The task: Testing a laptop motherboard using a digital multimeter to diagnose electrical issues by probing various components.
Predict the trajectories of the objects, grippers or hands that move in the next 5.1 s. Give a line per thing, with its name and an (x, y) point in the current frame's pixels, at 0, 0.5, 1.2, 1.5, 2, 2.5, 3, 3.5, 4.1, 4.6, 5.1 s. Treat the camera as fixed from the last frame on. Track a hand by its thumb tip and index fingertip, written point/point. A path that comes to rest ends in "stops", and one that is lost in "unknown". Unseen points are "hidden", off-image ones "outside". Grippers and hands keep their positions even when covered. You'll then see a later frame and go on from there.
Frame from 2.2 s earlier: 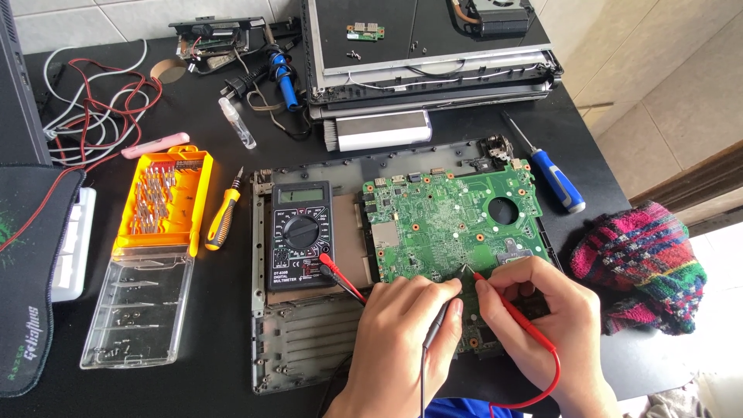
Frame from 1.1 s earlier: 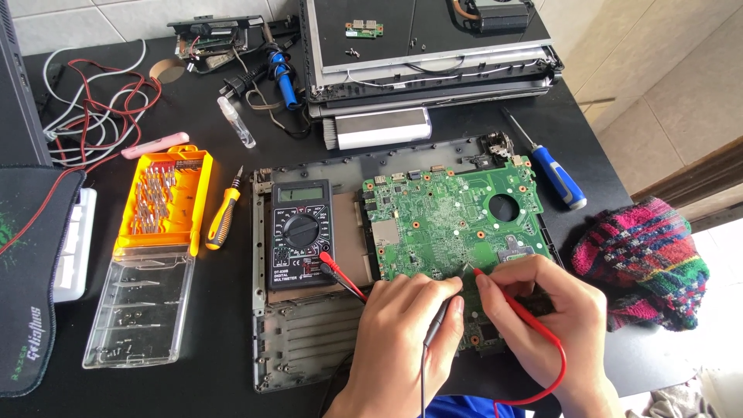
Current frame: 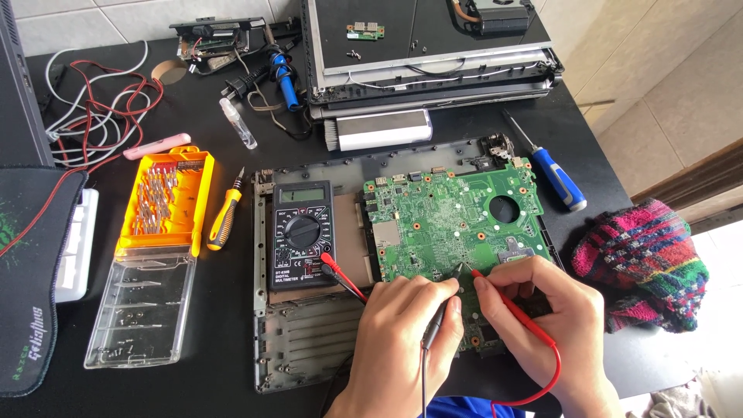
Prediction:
left hand: (458, 300)/(457, 294) (458, 300)/(458, 294) (456, 298)/(456, 287) (457, 298)/(456, 289) (456, 298)/(454, 289) (456, 297)/(455, 287) (453, 297)/(454, 285) (456, 296)/(456, 289) (460, 295)/(457, 278) stops

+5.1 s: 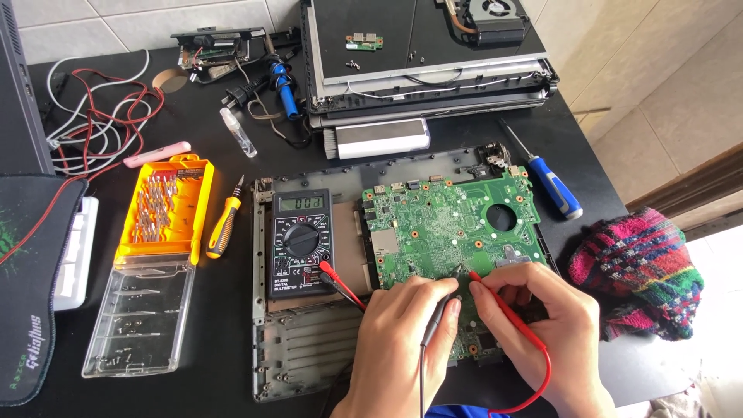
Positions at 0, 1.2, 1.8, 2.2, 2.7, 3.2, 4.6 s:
red multimeter probe: (507, 311) (509, 311) (515, 310) (520, 301) stops
right hand: (473, 288)/(483, 293) (477, 285)/(489, 301) (478, 282)/(490, 298) (487, 276)/(491, 285) stops

